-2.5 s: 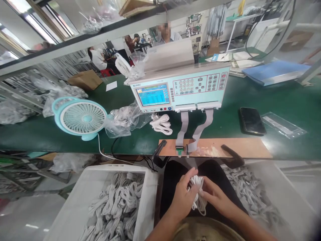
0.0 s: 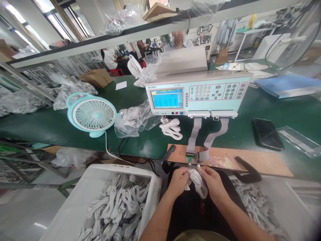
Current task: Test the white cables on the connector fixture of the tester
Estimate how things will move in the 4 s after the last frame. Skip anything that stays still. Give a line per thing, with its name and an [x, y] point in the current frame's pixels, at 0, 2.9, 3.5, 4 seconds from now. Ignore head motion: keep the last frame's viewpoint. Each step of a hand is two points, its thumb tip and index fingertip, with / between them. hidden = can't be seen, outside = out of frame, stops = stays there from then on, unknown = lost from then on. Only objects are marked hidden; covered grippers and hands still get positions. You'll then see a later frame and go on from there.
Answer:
coiled white cable: [187, 187] [212, 206] [200, 188] [198, 183]
left hand: [191, 171]/[192, 179] [204, 179]/[207, 182] [201, 180]/[197, 177] [190, 171]/[190, 172]
right hand: [198, 168]/[199, 173] [211, 201]/[208, 198] [201, 176]/[201, 180] [198, 170]/[199, 174]

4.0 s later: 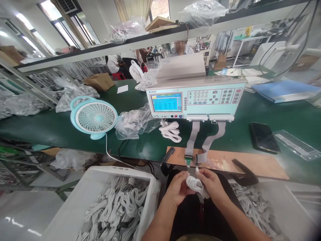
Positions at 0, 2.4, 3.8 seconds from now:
coiled white cable: hidden [126, 211] [213, 213]
coiled white cable: hidden [116, 234] [204, 221]
left hand: [189, 173]/[188, 175] [123, 185]/[128, 186] [211, 192]/[209, 193]

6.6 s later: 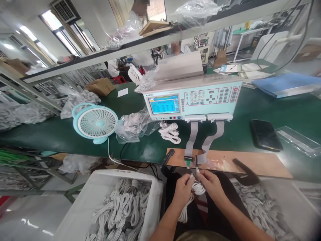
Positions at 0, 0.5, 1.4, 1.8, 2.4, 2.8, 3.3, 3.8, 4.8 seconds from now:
coiled white cable: [198, 187] [197, 188] [193, 183] [193, 184] [194, 185] [200, 195] hidden hidden hidden
coiled white cable: [184, 212] [176, 207] [186, 205] [186, 205] [184, 207] [191, 217] [207, 223] [205, 217] [196, 190]
left hand: [194, 177]/[195, 185] [193, 178]/[192, 186] [189, 170]/[192, 175] [190, 170]/[192, 177] [192, 169]/[191, 176] [196, 175]/[197, 181] [197, 178]/[201, 186] [200, 195]/[201, 184] [195, 181]/[192, 181]
right hand: [197, 173]/[197, 177] [196, 173]/[196, 177] [194, 171]/[195, 176] [194, 171]/[195, 177] [195, 171]/[194, 175] [198, 177]/[199, 183] [226, 213]/[224, 212] [206, 202]/[204, 205] [199, 181]/[199, 183]

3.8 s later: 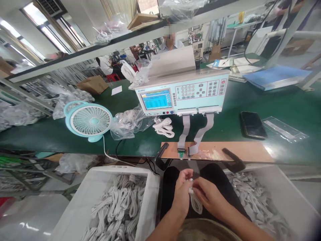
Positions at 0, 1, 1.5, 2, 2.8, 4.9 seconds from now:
coiled white cable: [195, 200] [187, 178] [188, 175] [189, 177] [186, 174] hidden
left hand: [191, 182]/[192, 172] [186, 170]/[184, 171] [184, 167]/[185, 167] [181, 162]/[181, 171] [181, 161]/[186, 163] [177, 162]/[179, 161]
right hand: [196, 187]/[194, 190] [191, 170]/[191, 172] [189, 165]/[191, 169] [187, 163]/[190, 167] [186, 163]/[191, 169] unknown

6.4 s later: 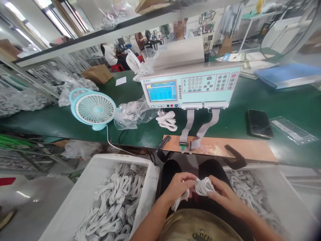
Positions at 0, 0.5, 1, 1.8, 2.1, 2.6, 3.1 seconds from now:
coiled white cable: [204, 187] [198, 194] [190, 168] [188, 165] stops
coiled white cable: [180, 199] [179, 190] [179, 181] [173, 178] [178, 178] [177, 181] [176, 178]
left hand: [195, 180]/[197, 178] [196, 184]/[199, 181] [186, 160]/[185, 160] [183, 155]/[184, 161] [183, 154]/[186, 158] [184, 153]/[186, 160] [183, 150]/[186, 158]
right hand: [209, 191]/[208, 192] [198, 183]/[198, 187] [190, 157]/[190, 162] [188, 155]/[188, 158] stops

